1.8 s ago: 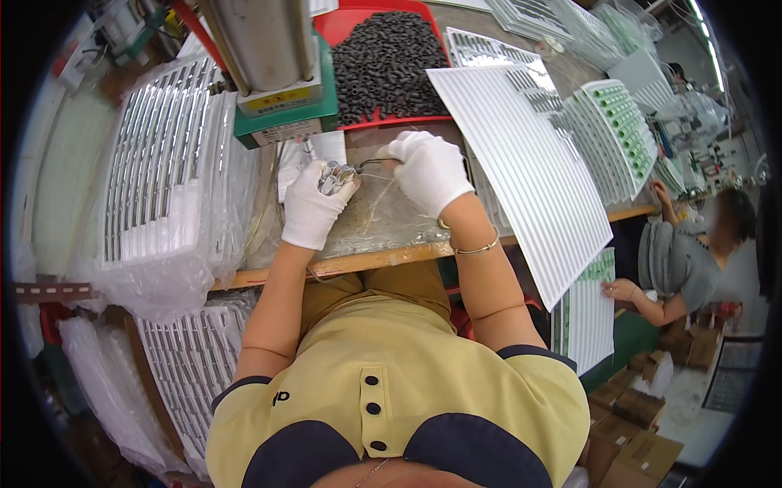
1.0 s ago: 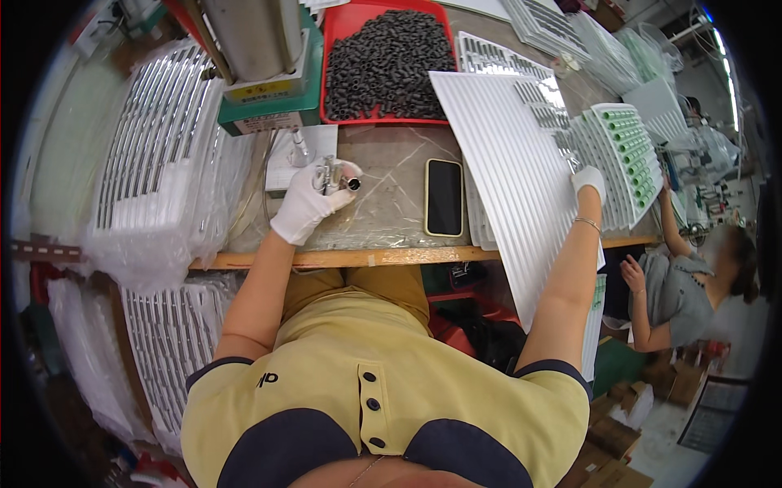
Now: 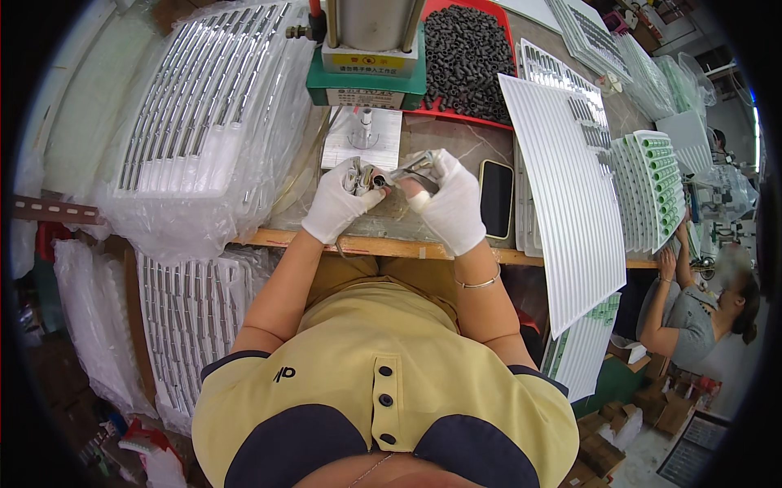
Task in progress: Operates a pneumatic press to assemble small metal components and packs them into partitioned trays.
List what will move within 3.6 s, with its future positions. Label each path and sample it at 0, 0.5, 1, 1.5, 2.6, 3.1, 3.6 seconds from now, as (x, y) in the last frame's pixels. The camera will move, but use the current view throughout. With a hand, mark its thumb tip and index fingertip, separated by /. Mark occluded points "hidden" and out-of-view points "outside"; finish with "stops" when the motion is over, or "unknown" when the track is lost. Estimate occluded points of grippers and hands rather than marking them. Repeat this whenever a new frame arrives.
bunch of shiny metal tubes: (359, 179) (365, 175) (360, 173) (353, 127) (351, 199) (231, 187) (127, 184)
metal tweezers: (414, 176) (408, 179) (402, 177) (397, 135) (386, 178) (469, 157) (458, 110)
left hand: (386, 192)/(377, 177) (389, 186)/(379, 169) (386, 183)/(372, 168) (369, 134)/(354, 119) (364, 208)/(348, 195) (132, 181)/(118, 180) (149, 186)/(141, 172)
right hand: (400, 178)/(411, 165) (390, 188)/(404, 166) (385, 183)/(392, 158) (390, 140)/(401, 128) (371, 184)/(378, 183) (466, 160)/(471, 153) (472, 115)/(467, 111)

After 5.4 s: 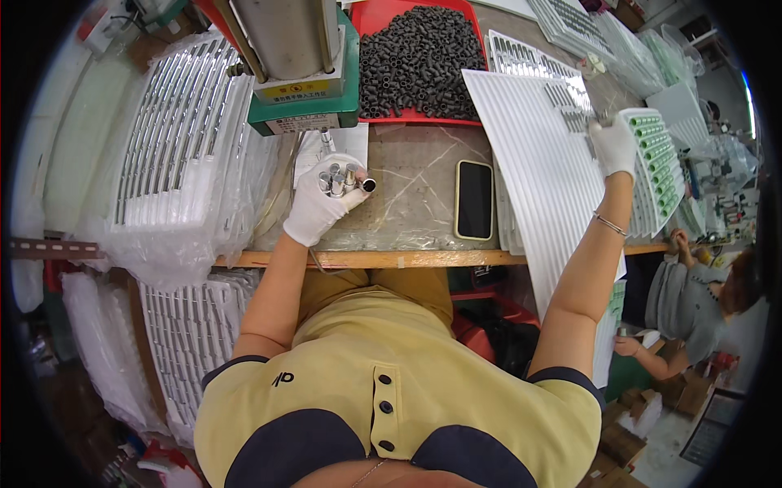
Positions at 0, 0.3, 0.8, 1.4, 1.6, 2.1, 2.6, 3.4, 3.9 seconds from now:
bunch of shiny metal tubes: (338, 181) (335, 183) (317, 171) (285, 150) (297, 205) (269, 290) (169, 399) (141, 393) (115, 342)
metal tweezers: hidden (401, 168) (368, 176) (343, 146) (336, 173) (320, 249) (379, 185) (376, 190) (377, 198)
left hand: (371, 188)/(364, 175) (365, 197)/(355, 182) (340, 177)/(318, 154) (298, 162)/(290, 149) (311, 216)/(305, 202) (264, 312)/(258, 303) (178, 410)/(172, 406) (151, 395)/(145, 393) (121, 354)/(117, 354)
right hand: (593, 130)/(600, 131) (386, 174)/(395, 159) (350, 177)/(358, 164) (335, 158)/(348, 138) (332, 200)/(342, 171) (313, 255)/(315, 245) (364, 187)/(371, 187) (364, 190)/(370, 189) (364, 199)/(368, 195)

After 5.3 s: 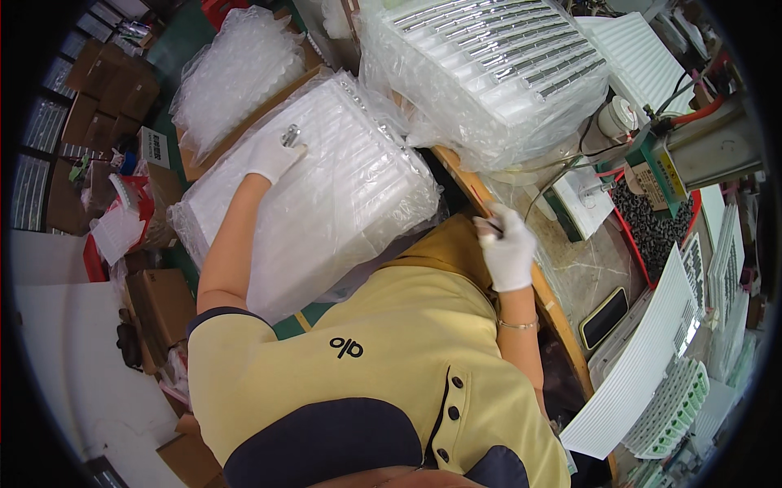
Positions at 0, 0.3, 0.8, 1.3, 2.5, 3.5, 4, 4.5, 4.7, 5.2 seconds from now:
bunch of shiny metal tubes: (291, 135) (310, 120) (344, 102) (349, 110) (342, 107) stops
metal tweezers: (492, 226) (438, 190) (465, 204) (495, 223) (522, 245) (545, 257) (630, 267) (635, 234) (628, 245) (614, 251)
plastic-wrapped white grooved tray: (312, 189) (312, 185) (329, 173) stops
small bunch of shiny metal tubes: hidden hidden hidden hidden hidden hidden (488, 64) (551, 132) (592, 204) (591, 231)
left hand: (304, 147)/(292, 140) (320, 135)/(309, 124) (350, 127)/(336, 105) (356, 129)/(344, 111) (318, 88)/(310, 80) (351, 106)/(329, 83) (494, 73)/(485, 62) (552, 144)/(551, 133) (590, 211)/(587, 201) (588, 240)/(595, 225)
right hand: (487, 220)/(498, 205) (428, 194)/(441, 171) (457, 208)/(467, 187) (487, 224)/(496, 203) (509, 245)/(522, 225) (533, 255)/(550, 236) (628, 270)/(632, 268) (638, 239)/(636, 239) (630, 251)/(631, 245) (617, 264)/(619, 261)

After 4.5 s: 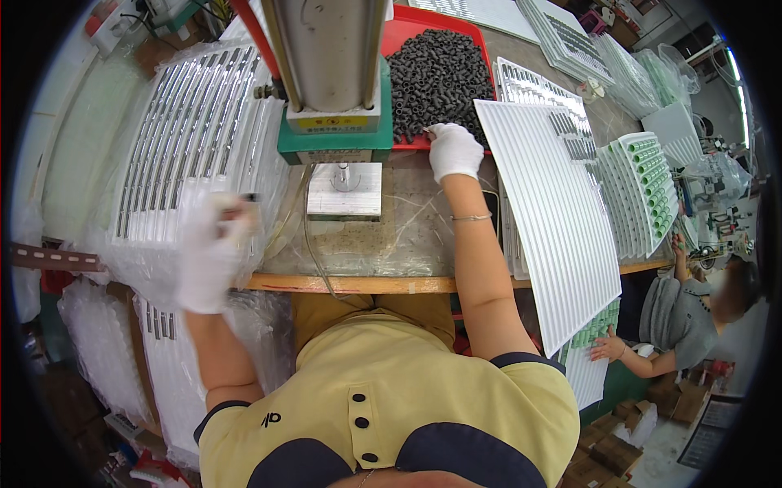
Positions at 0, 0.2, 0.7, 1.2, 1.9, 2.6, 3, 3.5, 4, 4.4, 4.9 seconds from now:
metal tweezers: (430, 133) (419, 167) (404, 196) hidden hidden (382, 197) (354, 169) (381, 215) (439, 177) (430, 139) (425, 137)
small bunch of shiny metal tubes: (241, 204) (343, 189) (372, 201) (371, 206) (367, 208) (342, 166) (290, 167) (351, 232) (179, 228) (117, 227) (275, 220)
left hand: (250, 211)/(243, 202) (346, 198)/(338, 191) (378, 210)/(370, 194) (376, 219)/(374, 201) (371, 221)/(367, 203) (358, 196)/(335, 173) (295, 173)/(295, 165) (360, 243)/(346, 223) (127, 221)/(117, 221) (125, 226)/(120, 230) (286, 228)/(280, 210)
right hand: (437, 134)/(437, 134) (424, 171)/(422, 162) (418, 202)/(421, 194) (570, 151)/(573, 151) (513, 148)/(514, 136) (369, 199)/(380, 188) (346, 180)/(358, 163) (362, 226)/(363, 213) (435, 181)/(440, 176) (439, 140)/(437, 137) (434, 138)/(431, 137)

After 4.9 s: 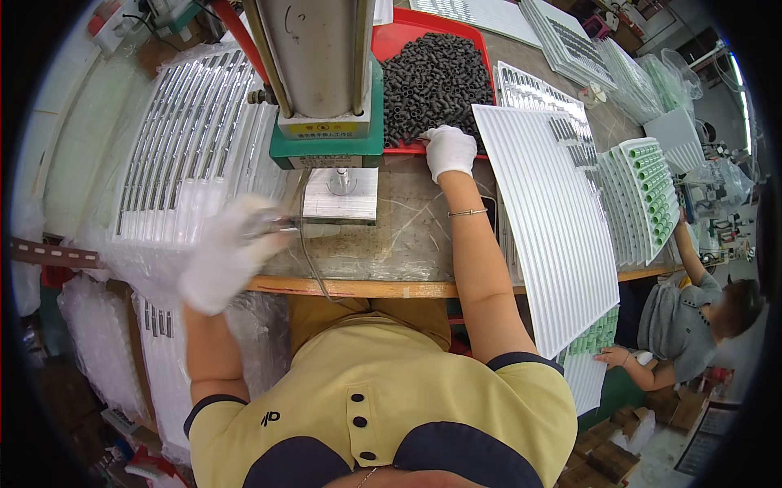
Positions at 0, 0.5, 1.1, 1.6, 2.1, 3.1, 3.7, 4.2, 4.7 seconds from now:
metal tweezers: (423, 140) (398, 183) hidden hidden (391, 210) (355, 183) (369, 223) (427, 143) (424, 142)
small bunch of shiny metal tubes: (269, 224) (358, 196) (341, 195) (356, 202) (348, 217) (288, 197) (318, 231) (323, 219) (327, 208)
left hand: (280, 233)/(274, 214) (372, 202)/(359, 194) (354, 200)/(352, 186) (370, 208)/(366, 197) (368, 224)/(362, 211) (305, 197)/(298, 189) (310, 225)/(296, 214) (173, 196)/(160, 194) (338, 214)/(326, 205)
right hand: (431, 142)/(429, 140) (411, 187)/(406, 180) (578, 161)/(582, 164) (585, 143)/(593, 144) (377, 216)/(389, 202) (349, 192)/(368, 170) (360, 228)/(370, 211) (434, 143)/(433, 141) (429, 145)/(428, 144)

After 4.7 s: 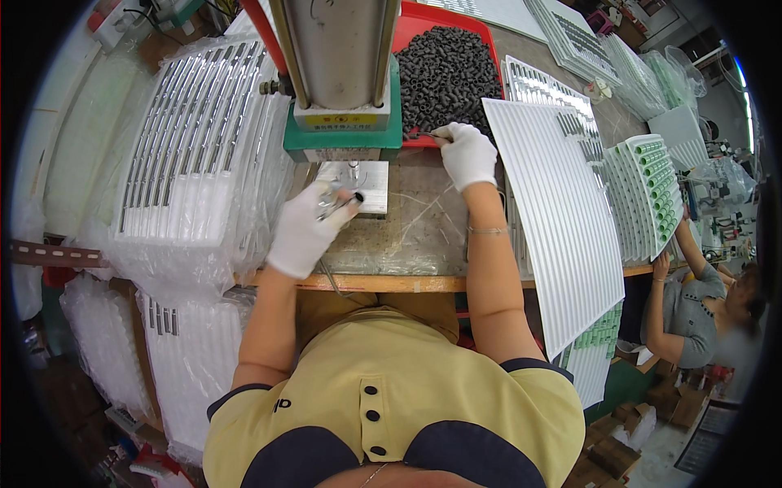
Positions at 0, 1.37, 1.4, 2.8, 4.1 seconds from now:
metal tweezers: (436, 137) hidden hidden (357, 168) (452, 148)
small bunch of shiny metal tubes: (340, 201) (348, 200) (349, 200) (307, 169) (202, 154)
left hand: (351, 208)/(339, 198) (370, 210)/(365, 195) (369, 210)/(364, 196) (313, 165)/(316, 164) (211, 167)/(195, 159)
right hand: (441, 140)/(439, 139) (563, 130)/(577, 134) (565, 129)/(577, 132) (354, 175)/(366, 171) (455, 152)/(457, 148)

